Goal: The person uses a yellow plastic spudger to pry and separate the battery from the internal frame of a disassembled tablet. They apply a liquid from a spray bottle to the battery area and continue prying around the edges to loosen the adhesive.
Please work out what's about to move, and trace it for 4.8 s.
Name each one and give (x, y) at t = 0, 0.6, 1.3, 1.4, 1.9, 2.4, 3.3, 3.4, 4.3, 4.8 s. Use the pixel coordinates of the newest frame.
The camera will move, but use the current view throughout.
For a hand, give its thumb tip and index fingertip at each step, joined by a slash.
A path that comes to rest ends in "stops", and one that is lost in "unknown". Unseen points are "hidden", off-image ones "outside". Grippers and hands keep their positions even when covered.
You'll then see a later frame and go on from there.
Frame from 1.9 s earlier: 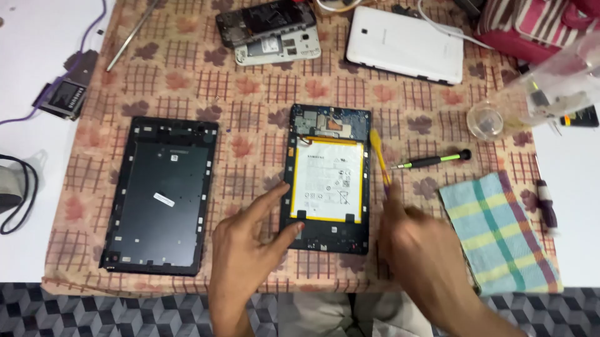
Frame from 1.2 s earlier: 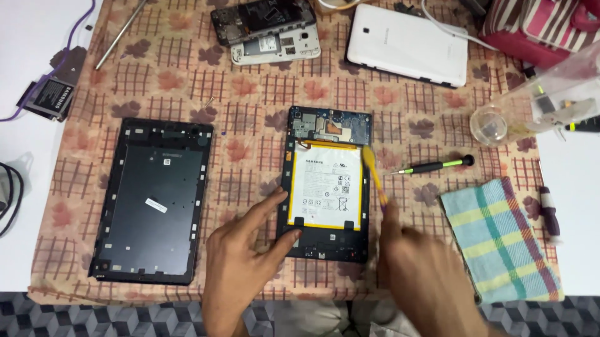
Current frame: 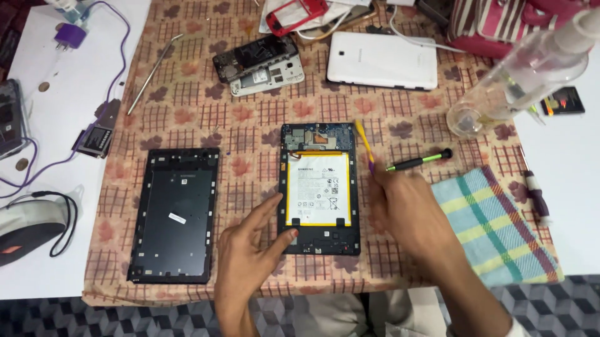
yellow and purple toothbrush: (372, 166) (373, 170) (373, 223) (371, 194) (376, 212) (369, 198) (374, 223) (381, 270) (436, 255) (402, 222)
left hand: (293, 234)/(276, 192) (289, 234)/(277, 198) (285, 235)/(273, 202) (285, 236)/(272, 203) (287, 234)/(275, 203) (289, 238)/(278, 207) (290, 236)/(279, 205) (290, 239)/(280, 209) (286, 225)/(285, 207) (309, 246)/(250, 185)
right hand: (378, 196)/(380, 206) (381, 211)/(380, 199) (379, 251)/(377, 215) (380, 228)/(376, 204) (382, 231)/(375, 207) (388, 250)/(382, 199) (384, 263)/(389, 215) (393, 306)/(387, 268) (446, 287)/(446, 258) (410, 237)/(408, 205)

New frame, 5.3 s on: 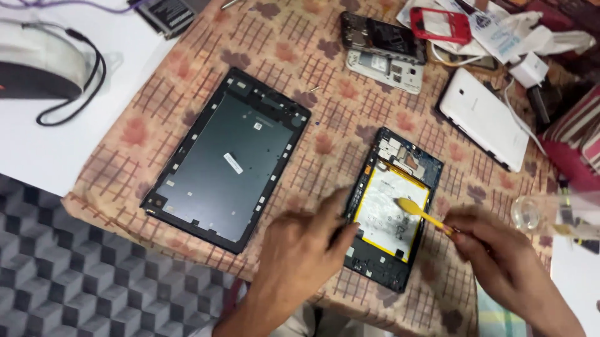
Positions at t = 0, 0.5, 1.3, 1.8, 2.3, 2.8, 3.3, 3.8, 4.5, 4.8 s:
yellow and purple toothbrush: (451, 232) (423, 198) (416, 186) (417, 202) (425, 200) (421, 194) (406, 223) (412, 183) (394, 195) (389, 200)
left hand: (353, 227)/(343, 188) (363, 235)/(348, 175) (365, 247)/(346, 178) (369, 239)/(353, 172) (375, 233)/(361, 165) (371, 234)/(358, 163) (363, 241)/(349, 168) (362, 265)/(358, 177) (366, 236)/(362, 178) (357, 230)/(365, 181)
right hand: (464, 244)/(454, 229) (445, 208)/(423, 193) (440, 201)/(413, 191) (435, 217)/(418, 201) (440, 215)/(423, 200) (438, 218)/(418, 196) (427, 246)/(405, 223) (425, 223)/(415, 185) (406, 246)/(399, 194) (402, 231)/(399, 186)

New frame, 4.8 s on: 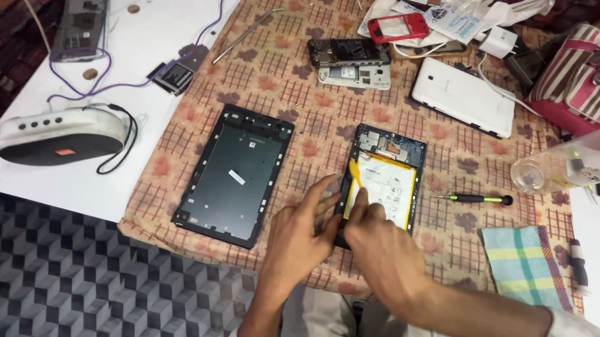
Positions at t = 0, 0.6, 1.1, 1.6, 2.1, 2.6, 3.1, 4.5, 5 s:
yellow and purple toothbrush: (362, 190) (357, 189) (360, 166) (371, 166) (379, 162) (370, 174) (369, 173) (372, 182) (362, 214)
left hand: (335, 220)/(333, 174) (320, 221)/(331, 177) (319, 221)/(330, 174) (320, 224)/(331, 175) (321, 222)/(330, 176) (331, 219)/(328, 176) (339, 216)/(311, 160) (345, 257)/(326, 201) (343, 255)/(328, 209)
right hand: (378, 216)/(369, 176) (373, 219)/(371, 179) (376, 205)/(372, 172) (416, 190)/(382, 161) (401, 178)/(381, 160) (388, 197)/(369, 174) (396, 191)/(376, 178) (399, 187)/(390, 188) (392, 213)/(372, 204)

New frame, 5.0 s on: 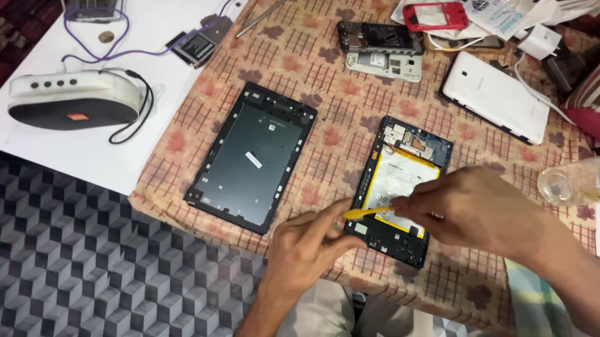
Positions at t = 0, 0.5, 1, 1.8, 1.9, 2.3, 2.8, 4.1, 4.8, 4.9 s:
yellow and purple toothbrush: (394, 208) (398, 205) (538, 201) (464, 180) stops
clear spray bottle: (575, 183) (575, 183) (575, 183) outside (599, 297) (500, 300) (463, 235) (441, 193) (494, 190) (493, 209)
left hand: (361, 248)/(348, 200) (320, 246)/(306, 175) (374, 249)/(337, 175) (367, 246)/(336, 182) (366, 248)/(333, 183) (371, 245)/(338, 181) (374, 239)/(339, 173) (377, 241)/(344, 173) stops
right hand: (415, 208)/(395, 198) (403, 210)/(398, 213) (513, 228)/(512, 181) (563, 264)/outside (513, 312)/(545, 211) (486, 289)/(452, 176) (413, 216)/(399, 144) (412, 174)/(402, 115) (437, 192)/(467, 118) (466, 200)/(510, 124)

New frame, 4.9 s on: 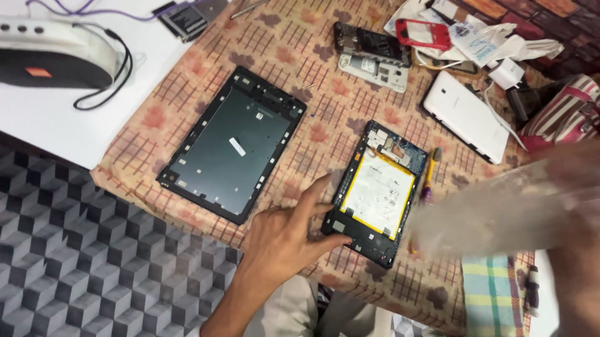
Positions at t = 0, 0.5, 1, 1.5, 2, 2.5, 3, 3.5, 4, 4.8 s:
clear spray bottle: (497, 213) (435, 210) (439, 214) (450, 222) (462, 242) (442, 259) (446, 271) (438, 229) (442, 229) outside
left hand: (348, 243)/(323, 175) (345, 244)/(318, 177) (353, 244)/(327, 179) (348, 244)/(326, 181) (347, 243)/(325, 181) (349, 245)/(329, 183) (350, 245)/(328, 183) (350, 243)/(326, 179) (350, 244)/(323, 179) (352, 231)/(317, 185)
right hand: (437, 208)/(483, 144) (398, 193)/(421, 126) (397, 199)/(414, 133) (416, 214)/(461, 148) (429, 239)/(484, 179) (402, 231)/(423, 171) (395, 239)/(408, 185) (395, 197)/(397, 145) (401, 197)/(405, 146) (460, 315)/(526, 262)

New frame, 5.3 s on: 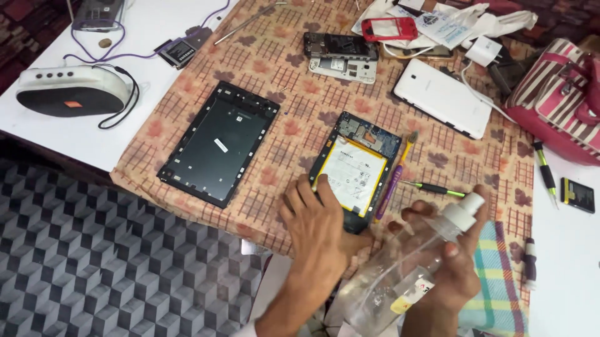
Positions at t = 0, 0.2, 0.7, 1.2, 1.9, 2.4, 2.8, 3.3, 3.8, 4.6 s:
clear spray bottle: (403, 271) (376, 271) (322, 233) (318, 227) (315, 232) (321, 230) (331, 233) (310, 260) (312, 248) (311, 252)
opened tablet with yellow-edged battery: (352, 172) (344, 167) (324, 162) (325, 159) (329, 161) (331, 161) (332, 165) (330, 166) (333, 160) (332, 173)
left hand: (373, 242)/(318, 176) (343, 240)/(310, 168) (284, 168)/(262, 128) (287, 172)/(266, 130) (290, 178)/(271, 133) (291, 178)/(270, 131) (290, 178)/(270, 133) (290, 179)/(271, 133) (292, 177)/(273, 131) (285, 179)/(269, 136)
right hand: (450, 246)/(476, 191) (399, 244)/(424, 170) (309, 205)/(327, 146) (310, 205)/(332, 152) (317, 200)/(347, 155) (322, 193)/(358, 151) (337, 214)/(386, 170) (305, 258)/(372, 224) (310, 216)/(355, 178) (318, 224)/(349, 181)

